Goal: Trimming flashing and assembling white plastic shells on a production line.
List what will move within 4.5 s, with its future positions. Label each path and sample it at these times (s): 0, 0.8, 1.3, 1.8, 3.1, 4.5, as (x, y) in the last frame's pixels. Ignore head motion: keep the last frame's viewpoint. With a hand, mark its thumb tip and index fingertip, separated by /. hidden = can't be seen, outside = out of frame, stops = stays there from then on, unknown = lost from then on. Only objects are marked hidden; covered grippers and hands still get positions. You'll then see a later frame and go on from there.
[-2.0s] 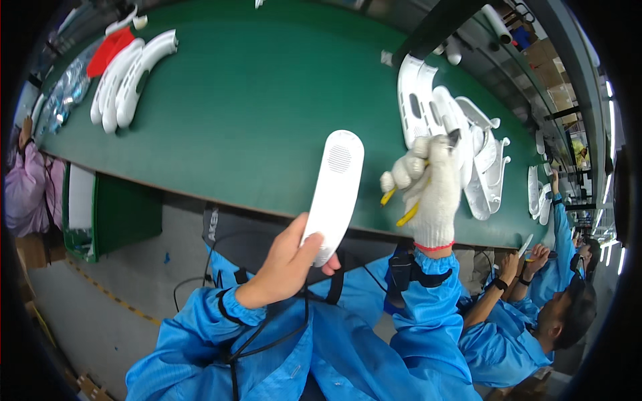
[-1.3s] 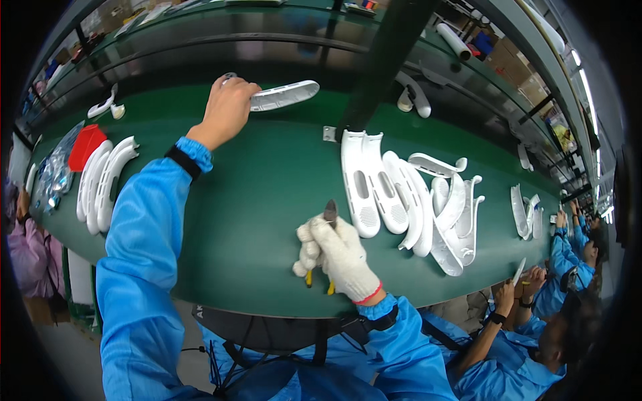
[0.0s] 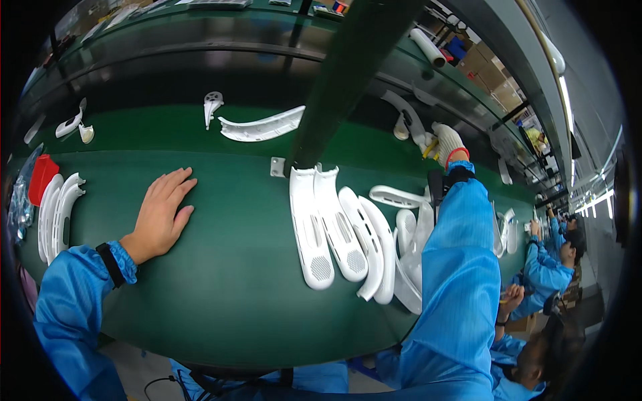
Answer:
yellow-handled cutters: (432, 146) (478, 191) (281, 313) (295, 328) (249, 335) (271, 339)
white curved plastic shell: (407, 112) (451, 144) (239, 361) (243, 371) (242, 366) (245, 365)
left hand: (186, 209)/(192, 181) (192, 204)/(193, 182) (237, 343)/(274, 350) (234, 365)/(278, 367) (241, 359)/(283, 370) (249, 362)/(286, 371)
right hand: (435, 123)/(430, 132) (488, 156)/(485, 164) (251, 314)/(264, 304) (299, 314)/(276, 300) (243, 316)/(233, 317) (266, 315)/(256, 313)

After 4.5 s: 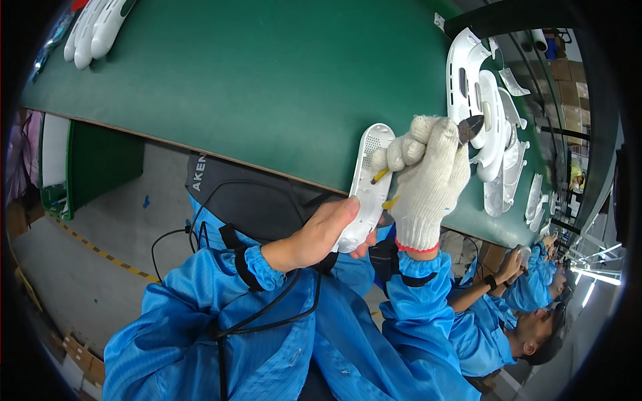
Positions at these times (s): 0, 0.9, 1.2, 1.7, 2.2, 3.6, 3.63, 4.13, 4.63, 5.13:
yellow-handled cutters: (429, 157) (438, 160) (421, 175) (418, 180) (423, 184) (431, 186) (431, 186) (434, 186) (434, 194) (437, 199)
white curved plastic shell: (367, 190) (371, 167) (371, 165) (375, 165) stops
left hand: (353, 195)/(380, 221) (353, 205)/(362, 206) (354, 202)/(364, 211) (356, 203)/(365, 212) (355, 203)/(363, 215) (355, 203)/(364, 210) (355, 203)/(365, 211) (355, 204)/(365, 212) (354, 204)/(363, 214) (354, 205)/(362, 208)
right hand: (448, 124)/(420, 122) (459, 123)/(428, 125) (446, 142)/(414, 146) (444, 149)/(410, 147) (450, 155)/(415, 155) (446, 159)/(416, 159) (447, 160)/(417, 159) (458, 166)/(424, 161) (437, 174)/(412, 169) (445, 178)/(415, 170)

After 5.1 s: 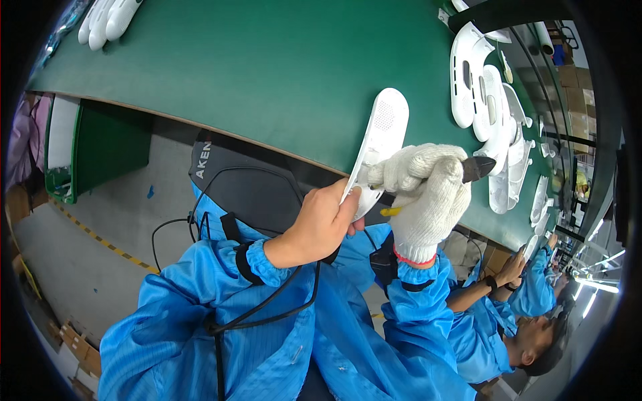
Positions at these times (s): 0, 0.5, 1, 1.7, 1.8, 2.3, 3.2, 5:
yellow-handled cutters: (437, 181) (389, 203) (475, 182) (519, 91) (521, 84) (528, 58) hidden (430, 150)
white curved plastic shell: (378, 150) (372, 146) (378, 94) outside outside (498, 48) stops
white curved plastic shell: hidden (504, 48) (504, 48) (500, 50) (503, 53) (518, 68) (500, 57) (360, 182)
left hand: (355, 192)/(364, 196) (352, 189)/(363, 186) (325, 117)/(330, 107) outside outside outside (305, 82)/(329, 56) (338, 183)/(363, 208)
right hand: (445, 159)/(415, 153) (370, 182)/(367, 174) (481, 156)/(462, 159) (501, 57)/(504, 48) (495, 59)/(498, 54) (530, 61)/(534, 56) (511, 71)/(511, 70) (445, 116)/(415, 108)

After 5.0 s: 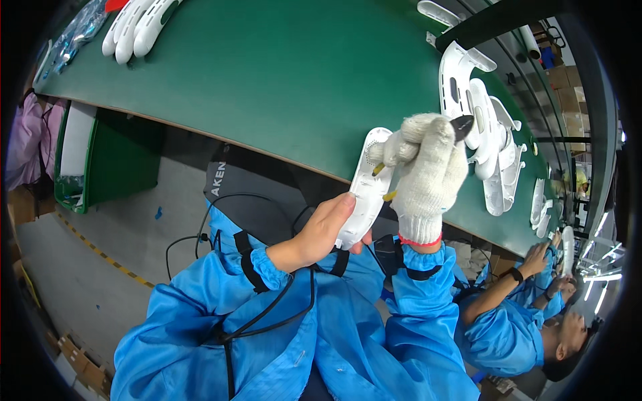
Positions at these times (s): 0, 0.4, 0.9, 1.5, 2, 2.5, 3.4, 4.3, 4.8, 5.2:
yellow-handled cutters: (426, 153) (411, 148) (411, 139) (410, 139) (409, 138) (424, 147) (424, 149) (424, 150) (438, 153) (425, 163)
white curved plastic shell: (367, 190) (363, 191) (365, 189) (367, 184) (367, 186) (371, 187) (372, 182) (371, 186) (374, 171) (380, 161)
left hand: (348, 192)/(371, 216) (347, 182)/(377, 209) (351, 178)/(384, 206) (350, 182)/(383, 214) (351, 183)/(384, 212) (355, 183)/(387, 202) (356, 188)/(388, 208) (354, 185)/(385, 205) (360, 214)/(370, 213) (365, 199)/(376, 210)
right hand: (436, 123)/(412, 119) (419, 115)/(402, 119) (427, 100)/(403, 117) (422, 101)/(399, 116) (420, 101)/(399, 114) (437, 109)/(414, 122) (438, 113)/(418, 124) (437, 114)/(417, 120) (459, 119)/(430, 126) (450, 132)/(420, 143)

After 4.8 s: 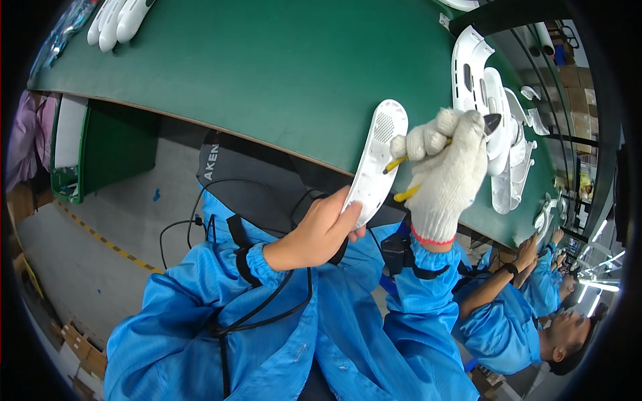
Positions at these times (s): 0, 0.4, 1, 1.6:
yellow-handled cutters: (447, 150) (433, 161) (428, 169) (436, 172)
white curved plastic shell: (376, 165) (383, 157) stops
left hand: (359, 208)/(370, 205) (365, 192)/(376, 203) stops
right hand: (474, 115)/(441, 119) (464, 128)/(429, 138) (457, 143)/(421, 151) (473, 156)/(437, 157)

